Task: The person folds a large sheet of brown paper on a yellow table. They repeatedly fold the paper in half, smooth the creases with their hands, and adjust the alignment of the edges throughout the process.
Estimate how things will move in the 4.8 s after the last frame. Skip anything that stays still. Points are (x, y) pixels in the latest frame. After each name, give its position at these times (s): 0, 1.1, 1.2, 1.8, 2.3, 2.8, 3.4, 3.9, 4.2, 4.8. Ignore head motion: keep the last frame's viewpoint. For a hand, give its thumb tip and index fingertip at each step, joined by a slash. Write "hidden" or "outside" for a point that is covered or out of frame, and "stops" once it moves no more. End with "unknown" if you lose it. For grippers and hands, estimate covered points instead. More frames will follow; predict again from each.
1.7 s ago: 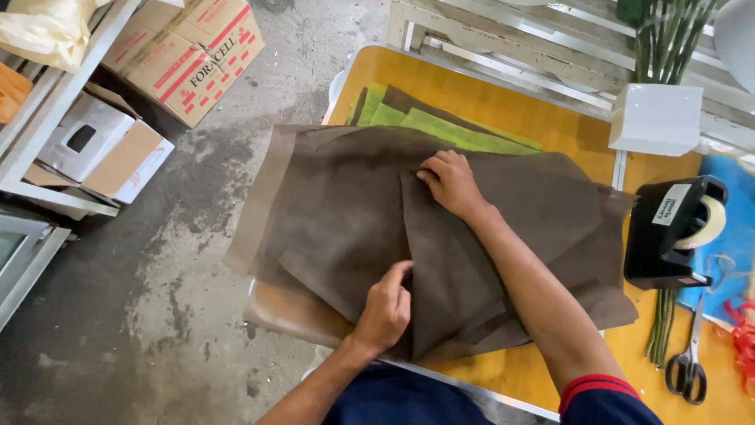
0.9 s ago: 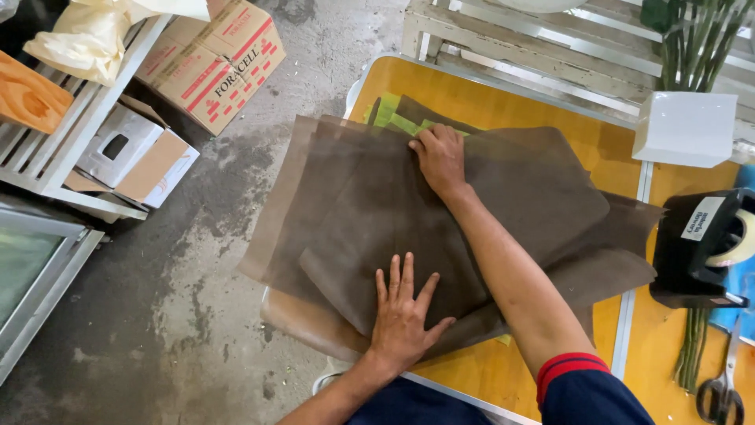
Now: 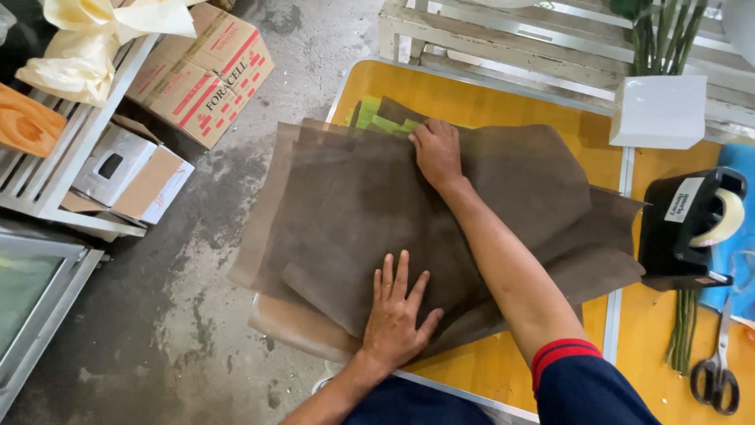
folded brown paper sheet: (442, 234) (456, 238) (458, 239) (473, 235) (468, 234) (467, 251) (455, 248) (452, 252) (447, 245) (458, 254)
left hand: (439, 310)/(428, 273) (427, 285)/(395, 248) (426, 285)/(407, 250) (438, 185)/(400, 160) (396, 212)/(392, 229) (386, 226)/(392, 215) (408, 205)/(408, 181) (406, 196)/(416, 170) (411, 189)/(419, 182) (426, 191)/(429, 185)
right hand: (412, 135)/(416, 137) (431, 137)/(435, 138) (433, 137)/(437, 137) (471, 265)/(473, 249) (433, 311)/(453, 265) (445, 306)/(435, 273) (411, 341)/(408, 312) (511, 281)/(513, 259) (500, 288)/(508, 269) (510, 303)/(517, 278)

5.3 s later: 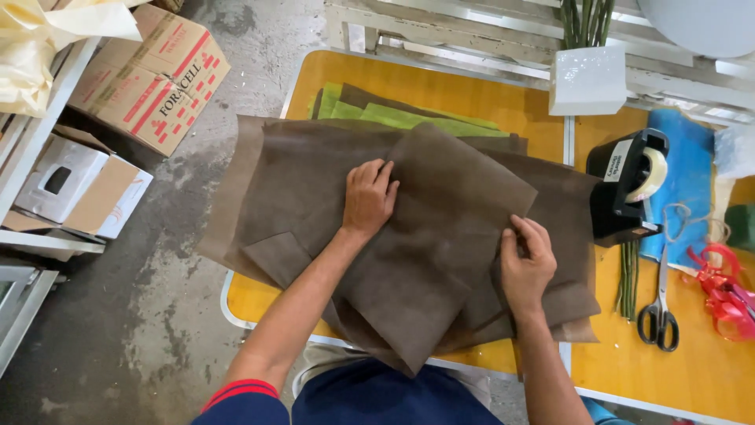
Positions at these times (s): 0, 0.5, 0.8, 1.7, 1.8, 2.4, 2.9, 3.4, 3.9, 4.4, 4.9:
folded brown paper sheet: (431, 234) (422, 242) (425, 243) (411, 240) (411, 241) (410, 240) (421, 243) (417, 244) stops
left hand: (396, 182)/(391, 163) (414, 194)/(415, 171) (430, 207)/(423, 166) (379, 170)/(345, 135) (377, 168)/(345, 132) (361, 142)/(352, 128) (438, 209)/(434, 173) (445, 234)/(440, 186) (444, 231)/(443, 186) (429, 236)/(432, 197) (296, 331)/(316, 266)
right hand: (511, 231)/(515, 215) (511, 220)/(525, 203) (433, 201)/(423, 182) (406, 190)/(414, 162) (404, 197)/(410, 167) (403, 200)/(411, 173) (417, 208)/(422, 181) (465, 261)/(454, 237) (424, 382)/(413, 355) (419, 294)/(410, 273) (399, 289)/(403, 271)

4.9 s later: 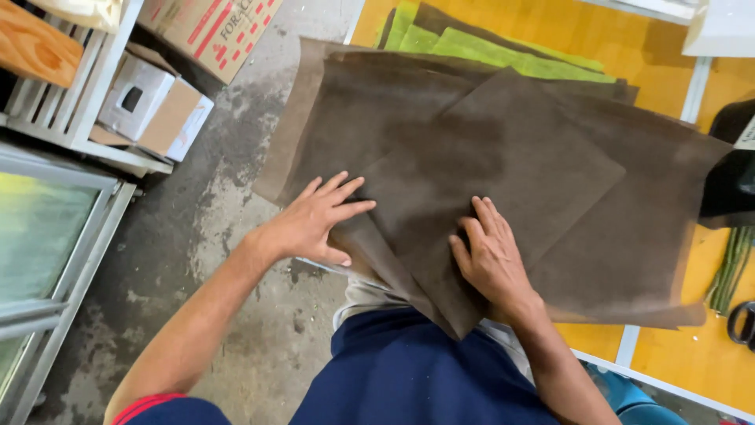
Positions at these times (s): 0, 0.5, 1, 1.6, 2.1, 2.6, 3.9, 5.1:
folded brown paper sheet: (478, 195) (473, 198) (501, 194) (506, 197) (504, 200) (498, 200) (500, 195) (509, 196)
left hand: (346, 268)/(371, 206) (342, 199)/(354, 193) (476, 162)/(477, 150) (508, 169)/(546, 141) (504, 163)/(531, 150) (498, 163)/(527, 144) (533, 160)/(539, 119) (508, 205)/(496, 159)
right hand: (454, 241)/(460, 224) (440, 238)/(449, 199) (459, 244)/(463, 221) (506, 201)/(537, 166) (512, 198)/(540, 160) (510, 192)/(498, 184) (511, 195)/(511, 191) (540, 192)/(539, 211)

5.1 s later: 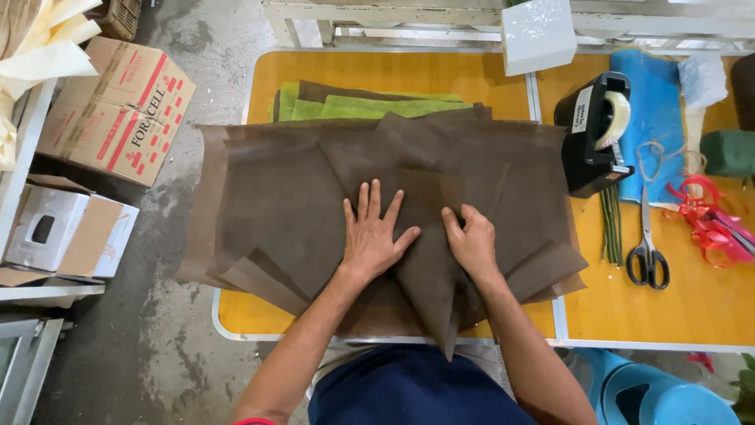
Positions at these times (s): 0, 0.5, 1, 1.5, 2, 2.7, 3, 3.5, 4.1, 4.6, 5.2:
folded brown paper sheet: (422, 222) (420, 223) (423, 225) (417, 228) (421, 231) (405, 235) (397, 234) (390, 236) (405, 234) stops
left hand: (420, 231)/(401, 194) (419, 232)/(401, 194) (451, 259)/(411, 210) (394, 296)/(363, 263) (368, 274)/(355, 267) (341, 284)/(324, 271) (334, 266)/(294, 246) (320, 258)/(254, 229) (329, 267)/(263, 249) (344, 332)/(371, 298) (354, 255)/(358, 253)
right hand: (448, 211)/(454, 227) (451, 210)/(459, 230) (466, 202)/(455, 210) (491, 208)/(497, 192) (515, 230)/(517, 218) (509, 244)/(544, 203) (504, 247)/(526, 216) (519, 233)/(521, 233) (404, 264)/(401, 237) (405, 269)/(403, 238) (461, 271)/(461, 251)

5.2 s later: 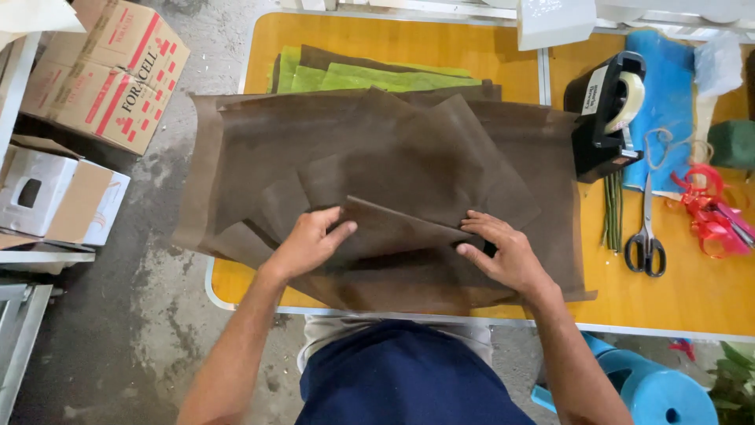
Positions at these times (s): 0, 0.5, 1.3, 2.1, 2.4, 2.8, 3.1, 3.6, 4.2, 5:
left hand: (351, 228)/(355, 226) (345, 199)/(342, 192) (354, 205)/(354, 201) (373, 314)/(395, 296) (418, 243)/(415, 218) (467, 170)/(456, 134) (442, 146)/(424, 114) (391, 201)/(369, 167) (443, 252)/(429, 209) (438, 267)/(425, 217)
right hand: (459, 249)/(460, 229) (479, 226)/(478, 222) (484, 230)/(488, 224) (501, 237)/(477, 226) (500, 237)/(475, 221) (439, 248)/(438, 220) (440, 253)/(445, 221) (439, 252)/(443, 221) (447, 240)/(456, 210) (478, 125)/(482, 128)

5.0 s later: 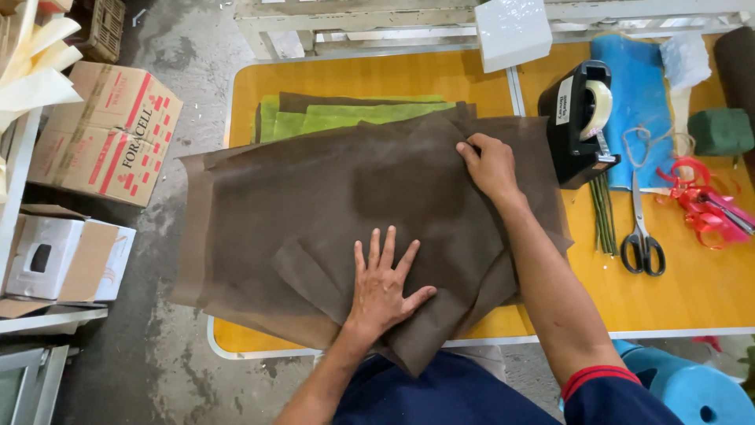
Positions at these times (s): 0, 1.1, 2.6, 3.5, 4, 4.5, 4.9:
folded brown paper sheet: (403, 234) (406, 235) (416, 253) (400, 236) (384, 242) (415, 227) (425, 221)
left hand: (436, 292)/(416, 243) (427, 294)/(402, 245) (343, 244)/(332, 236) (310, 216)/(292, 189) (261, 277)/(248, 238) (411, 204)/(412, 200) (449, 203)/(446, 209)
right hand: (459, 145)/(463, 147) (495, 230)/(508, 201) (528, 222)/(530, 215) (439, 239)/(435, 215) (442, 243)/(430, 224) (414, 271)/(413, 254) (447, 223)/(435, 213)

